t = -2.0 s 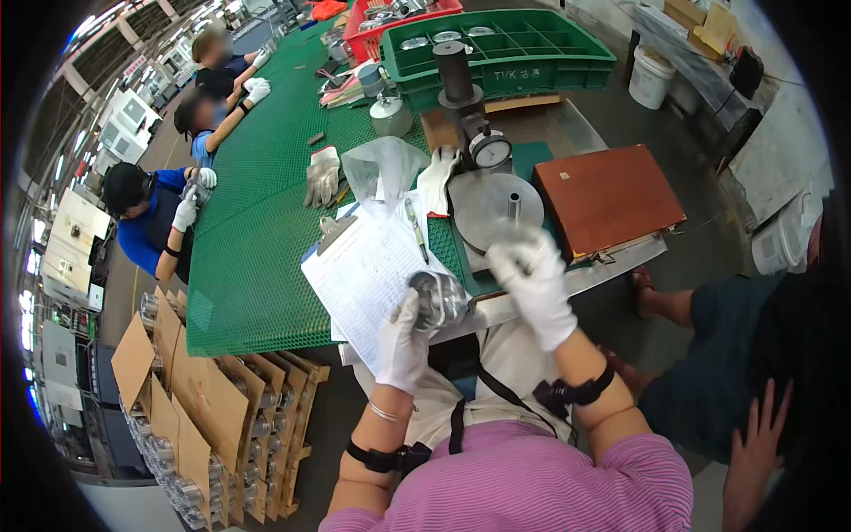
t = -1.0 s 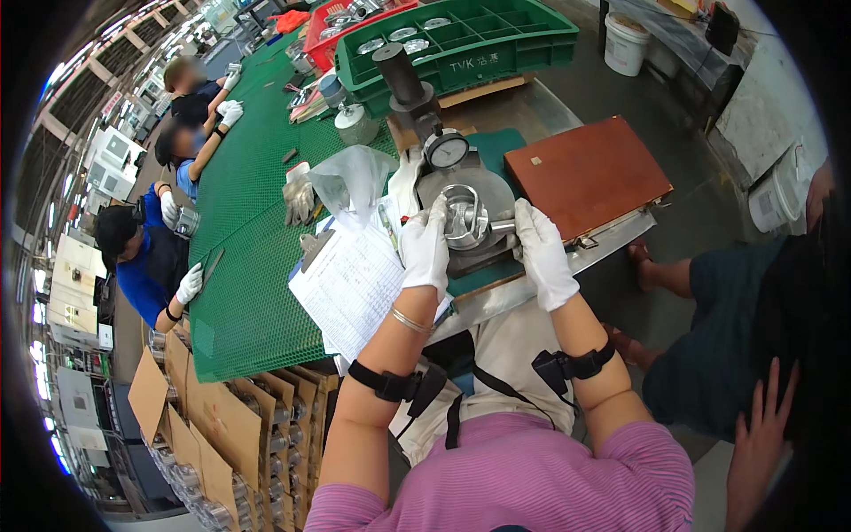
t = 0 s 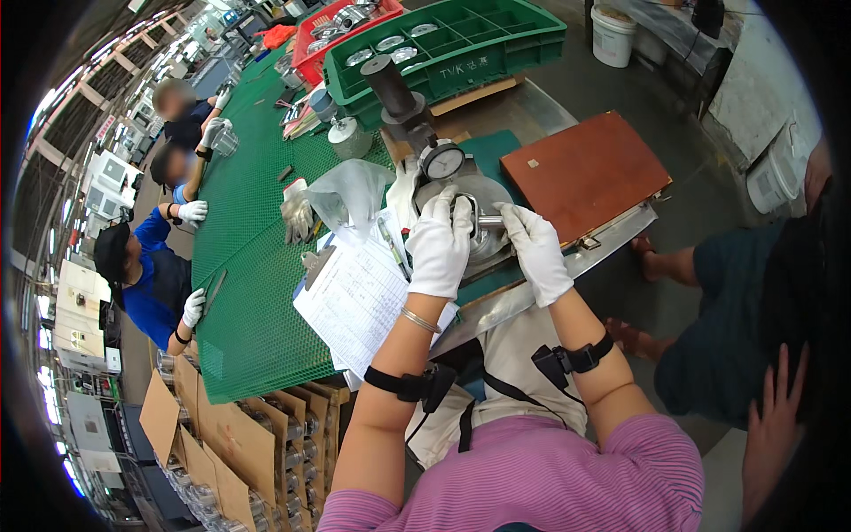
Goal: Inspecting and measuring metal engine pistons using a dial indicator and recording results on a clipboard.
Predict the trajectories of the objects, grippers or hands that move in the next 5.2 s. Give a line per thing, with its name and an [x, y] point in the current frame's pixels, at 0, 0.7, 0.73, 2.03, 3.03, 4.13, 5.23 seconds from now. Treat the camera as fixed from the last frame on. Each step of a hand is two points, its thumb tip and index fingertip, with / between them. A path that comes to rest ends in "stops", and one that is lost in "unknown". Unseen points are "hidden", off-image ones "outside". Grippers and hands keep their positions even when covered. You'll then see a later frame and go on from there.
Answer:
silver metal engine piston: [463, 219] [468, 219] [468, 219] [465, 217] [462, 219] [459, 202] [459, 201]
cylindrical steel pin: [491, 221] [492, 220] [492, 220] [472, 229] [466, 222] [459, 199] [459, 198]
left hand: [462, 204]/[453, 189] [464, 202]/[456, 190] [464, 202]/[456, 190] [443, 200]/[447, 202] [461, 215]/[430, 197] [464, 215]/[434, 190] [466, 217]/[439, 191]
right hand: [504, 210]/[493, 210] [502, 209]/[493, 207] [501, 209]/[493, 207] [478, 252]/[480, 233] [483, 236]/[484, 232] [472, 191]/[482, 183] [472, 192]/[482, 183]

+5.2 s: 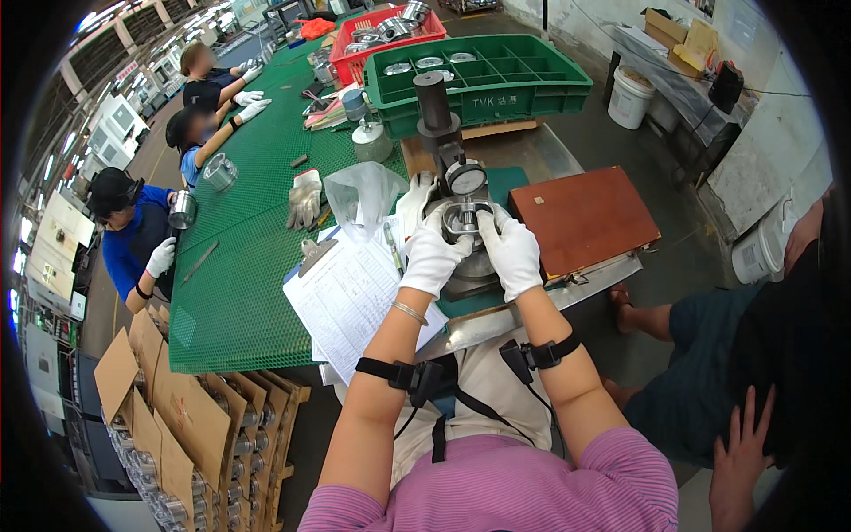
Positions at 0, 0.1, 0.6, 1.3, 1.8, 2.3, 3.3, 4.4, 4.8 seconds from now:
silver metal engine piston: [465, 221] [464, 220] [463, 247] [431, 322] [444, 314] [514, 281] [472, 236] [462, 223] [463, 223]
cylindrical steel pin: [467, 218] [466, 218] [465, 245] [431, 320] [444, 310] [519, 279] [473, 233] [466, 220] [467, 221]
left hand: [469, 237]/[448, 209] [469, 238]/[447, 208] [463, 260]/[433, 232] [399, 298]/[426, 291] [410, 294]/[448, 289] [486, 244]/[457, 213] [479, 263]/[437, 237] [467, 236]/[449, 207] [467, 236]/[450, 205]
right hand: [481, 214]/[490, 208] [481, 214]/[490, 208] [482, 233]/[492, 243] [446, 305]/[453, 306] [462, 295]/[466, 296] [541, 267]/[537, 263] [488, 218]/[499, 228] [481, 208]/[491, 223] [482, 208]/[491, 222]

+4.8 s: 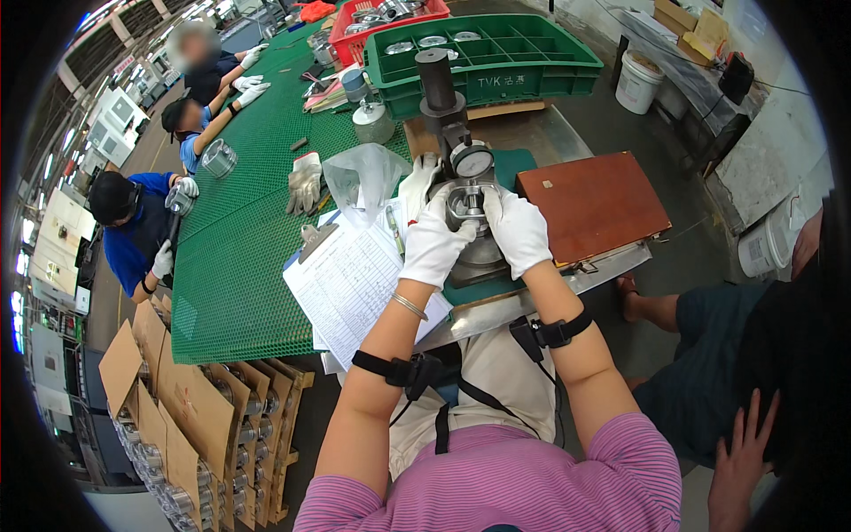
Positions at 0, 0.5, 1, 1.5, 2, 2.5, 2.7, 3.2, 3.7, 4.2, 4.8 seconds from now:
silver metal engine piston: [468, 207] [468, 205] [467, 205] [463, 208] [465, 207] [465, 208] [472, 221] [452, 276] [454, 274] [462, 269] [491, 269]
cylindrical steel pin: [472, 205] [472, 203] [471, 202] [467, 205] [470, 203] [468, 205] [473, 217] [452, 273] [455, 270] [463, 266] [492, 266]
left hand: [473, 221]/[455, 189] [472, 222]/[454, 190] [471, 222]/[454, 190] [464, 219]/[448, 186] [467, 221]/[451, 189] [465, 223]/[448, 191] [472, 231]/[440, 202] [418, 249]/[439, 246] [418, 249]/[443, 248] [424, 248]/[460, 243] [453, 251]/[470, 273]
right hand: [488, 191]/[497, 206] [489, 191]/[496, 205] [487, 191]/[496, 205] [487, 192]/[495, 206] [486, 193]/[496, 207] [485, 192]/[497, 206] [489, 206]/[501, 216] [469, 258]/[466, 252] [474, 261]/[470, 252] [482, 253]/[477, 249] [513, 252]/[507, 245]

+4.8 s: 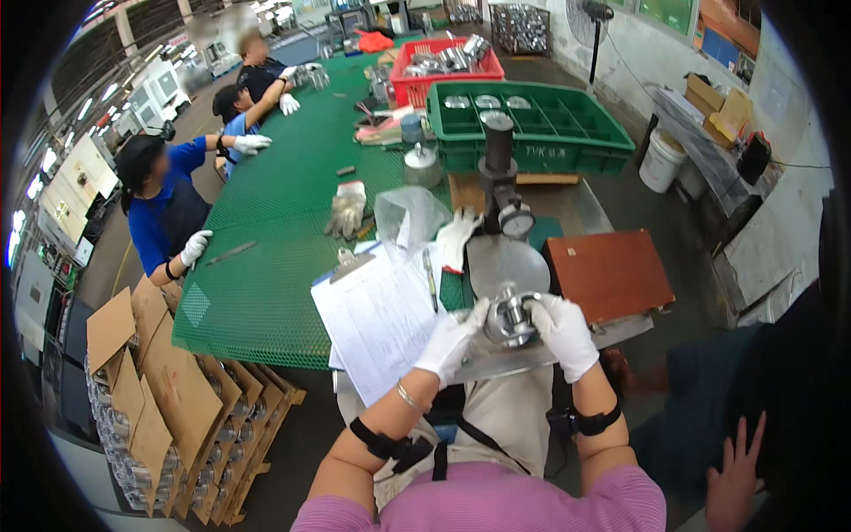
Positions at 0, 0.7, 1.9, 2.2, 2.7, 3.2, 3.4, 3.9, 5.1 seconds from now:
silver metal engine piston: [512, 319] [551, 299] [502, 261] [501, 260] [500, 259] [504, 269] stops
cylindrical steel pin: [513, 317] [555, 295] [506, 259] [505, 258] [504, 258] [506, 268] [503, 266] hidden [505, 266]
left hand: [480, 298]/[490, 321] [557, 356]/[563, 330] [505, 276]/[485, 247] [499, 274]/[485, 238] [497, 272]/[485, 237] [481, 284]/[469, 256] [487, 294]/[479, 278] [504, 255]/[497, 250] [520, 285]/[485, 254]
right hand: [535, 306]/[530, 300] [574, 289]/[564, 280] [522, 250]/[520, 255] [522, 249]/[519, 253] [522, 250]/[520, 255] [529, 252]/[536, 266] [522, 247]/[528, 254] [521, 293]/[524, 292] [525, 254]/[526, 256]

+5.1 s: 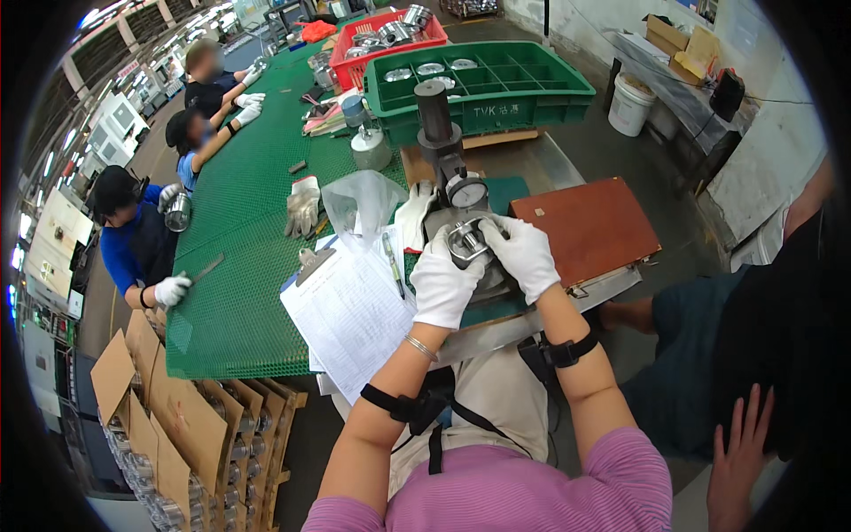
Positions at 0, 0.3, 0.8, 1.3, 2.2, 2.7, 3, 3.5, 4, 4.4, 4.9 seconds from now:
silver metal engine piston: [467, 242] [463, 235] [461, 232] [463, 231] [471, 247] [463, 250] [473, 270] [479, 288] [473, 296] [411, 312] [371, 300]
left hand: [486, 257]/[446, 230] [476, 250]/[443, 222] [472, 249]/[447, 216] [471, 248]/[447, 217] [464, 288]/[424, 247] [438, 307]/[411, 277] [415, 312]/[400, 288] [436, 337]/[425, 302] [435, 335]/[419, 299] [372, 290]/[419, 283] [331, 284]/[383, 279]
right hand: [486, 224]/[490, 225] [483, 220]/[487, 218] [484, 220]/[488, 218] [486, 220]/[489, 218] [467, 263]/[478, 225] [454, 271]/[458, 221] [515, 235]/[462, 242] [512, 259]/[455, 265] [510, 260]/[449, 270] [401, 295]/[410, 277] [396, 255]/[358, 276]

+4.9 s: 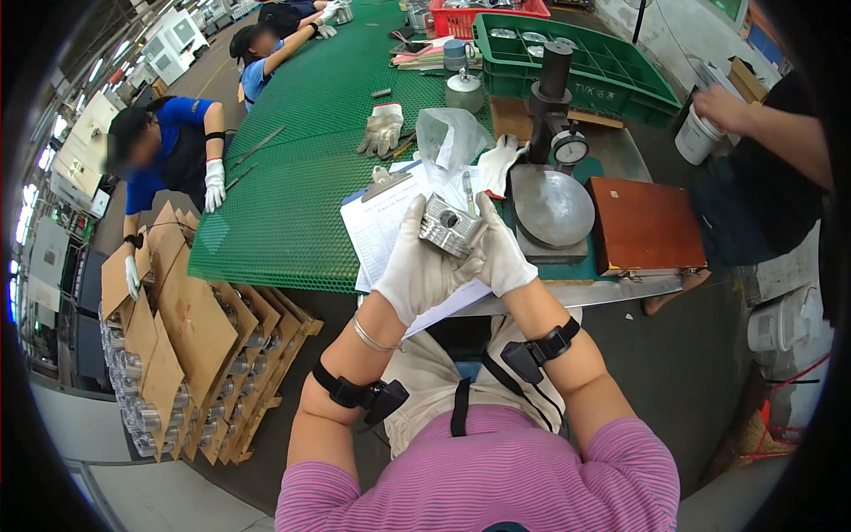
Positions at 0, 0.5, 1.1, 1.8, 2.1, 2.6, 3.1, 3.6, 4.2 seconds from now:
silver metal engine piston: [451, 226] [459, 231] [459, 229] [465, 225] [453, 244] [453, 247] [434, 252] [440, 251] [429, 260]
left hand: [418, 199]/[472, 208] [417, 208]/[469, 212] [429, 202]/[472, 206] [420, 198]/[474, 207] [417, 211]/[464, 223] [409, 219]/[460, 227] [392, 233]/[436, 229] [406, 225]/[446, 227] [402, 247]/[435, 233]
right hand: [488, 190]/[439, 202] [487, 179]/[462, 180] [477, 199]/[463, 185] [484, 193]/[475, 173] [465, 219]/[457, 190] [468, 233]/[463, 216] [441, 261]/[444, 208] [441, 277]/[443, 218] [418, 276]/[425, 227]

